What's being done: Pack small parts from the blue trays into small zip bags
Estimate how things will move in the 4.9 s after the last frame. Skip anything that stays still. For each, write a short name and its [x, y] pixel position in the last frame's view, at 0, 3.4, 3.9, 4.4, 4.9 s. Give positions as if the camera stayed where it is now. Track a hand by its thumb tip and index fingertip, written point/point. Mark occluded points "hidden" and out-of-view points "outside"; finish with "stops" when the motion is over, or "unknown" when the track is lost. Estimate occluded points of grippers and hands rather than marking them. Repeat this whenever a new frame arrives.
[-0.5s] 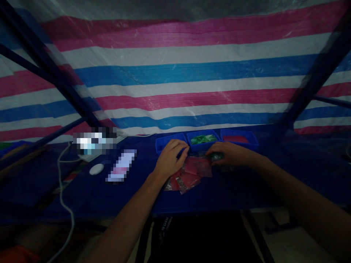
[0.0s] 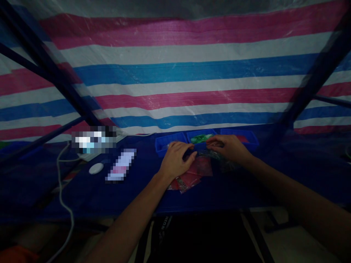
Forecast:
left hand: [196, 154]/[196, 148] [195, 150]/[198, 138] [195, 149]/[198, 139] [193, 146]/[194, 141] [197, 149]/[198, 144]

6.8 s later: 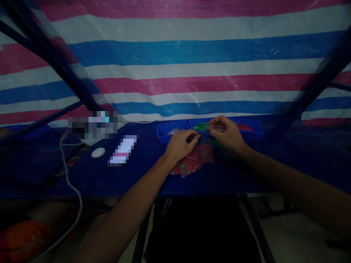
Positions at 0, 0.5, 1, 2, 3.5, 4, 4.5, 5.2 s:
small clear zip bag: [205, 134] [199, 137] [176, 130] hidden hidden hidden hidden hidden
small clear zip bag: hidden hidden hidden [228, 146] [223, 141] [207, 138] [204, 136] [200, 135]
left hand: [200, 137]/[200, 137] [201, 136]/[202, 132] [174, 129]/[178, 126] [188, 131]/[191, 131] [206, 149]/[210, 136] [202, 138]/[203, 138] [200, 134]/[199, 136] [199, 135]/[202, 133]
right hand: [208, 129]/[209, 125] [203, 141]/[200, 133] [201, 144]/[196, 138] [226, 158]/[222, 149] [226, 151]/[220, 147] [205, 141]/[204, 136] [207, 129]/[210, 126] [204, 133]/[204, 123]

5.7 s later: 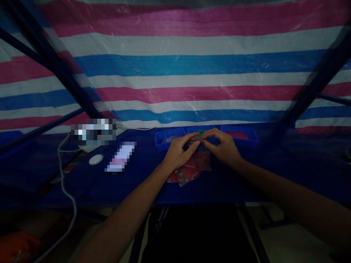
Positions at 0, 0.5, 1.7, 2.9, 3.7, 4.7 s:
red zip bag: [202, 161] [202, 161] [202, 161] [202, 161] [196, 159] [198, 147]
left hand: [199, 144]/[202, 134] [199, 146]/[198, 142] [197, 143]/[195, 132] [198, 147]/[199, 141] [179, 140]/[181, 140] [195, 144]/[197, 142]
right hand: [203, 141]/[202, 140] [203, 141]/[201, 135] [203, 140]/[204, 131] [202, 144]/[200, 138] [199, 166]/[195, 154] [202, 147]/[200, 144]

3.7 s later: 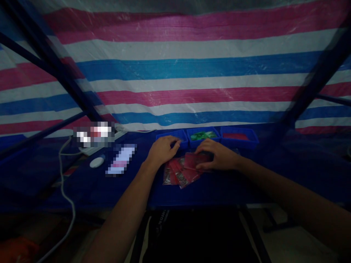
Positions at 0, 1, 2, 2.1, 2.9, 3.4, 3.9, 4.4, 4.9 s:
red zip bag: [196, 161] [198, 148] [197, 140] [198, 140] [197, 139] [198, 145] [235, 119] [231, 127] [227, 135]
left hand: [179, 142]/[182, 141] [196, 145]/[198, 143] [195, 146]/[194, 131] [195, 146]/[194, 131] [198, 146]/[197, 146] [198, 147]/[199, 147] [192, 143]/[195, 137] [193, 143]/[195, 139] [195, 146]/[198, 144]
right hand: [199, 167]/[195, 155] [202, 148]/[200, 146] [203, 146]/[202, 141] [203, 146]/[202, 142] [203, 145]/[201, 141] [202, 145]/[202, 142] [235, 119]/[236, 116] [222, 133]/[225, 137] [225, 130]/[231, 138]

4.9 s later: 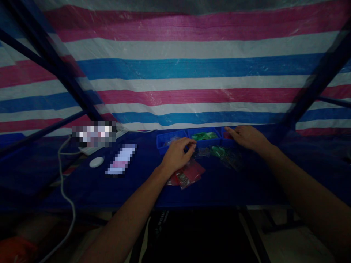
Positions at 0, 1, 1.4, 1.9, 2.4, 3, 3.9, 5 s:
red zip bag: [228, 135] [238, 135] stops
clear zip bag with small metal parts: [203, 152] [200, 152] [200, 149] [199, 147] [187, 141] [189, 138] [188, 135] [202, 144]
left hand: [196, 146]/[199, 144] [201, 153]/[203, 149] [199, 148]/[200, 146] [196, 146]/[198, 140] [192, 140]/[192, 138] [192, 138]/[190, 137] [188, 134]/[190, 133] [200, 148]/[202, 138]
right hand: [226, 131]/[232, 138] [203, 150]/[199, 149] [201, 151]/[200, 142] [205, 143]/[203, 138] [208, 152]/[203, 152] [208, 150]/[199, 145] [207, 150]/[200, 145] [208, 141]/[206, 138]

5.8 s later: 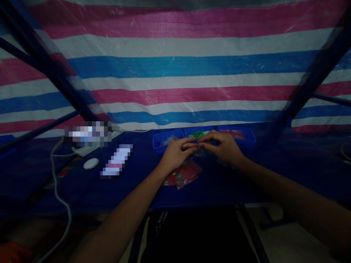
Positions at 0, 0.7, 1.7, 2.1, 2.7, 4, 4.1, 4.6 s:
clear zip bag with small metal parts: [198, 146] [199, 146] [199, 145] [197, 143] [197, 142] [197, 143] [197, 144] [174, 140]
left hand: [197, 149]/[198, 139] [197, 149]/[200, 139] [199, 149]/[199, 138] [197, 147]/[196, 136] [195, 144]/[193, 135] [196, 147]/[197, 140] [194, 144]/[195, 141] [171, 140]/[175, 142]
right hand: [202, 145]/[200, 142] [204, 142]/[200, 140] [202, 143]/[199, 140] [200, 143]/[199, 142] [201, 142]/[199, 134] [200, 145]/[199, 138] [201, 144]/[199, 137] [198, 163]/[192, 157]

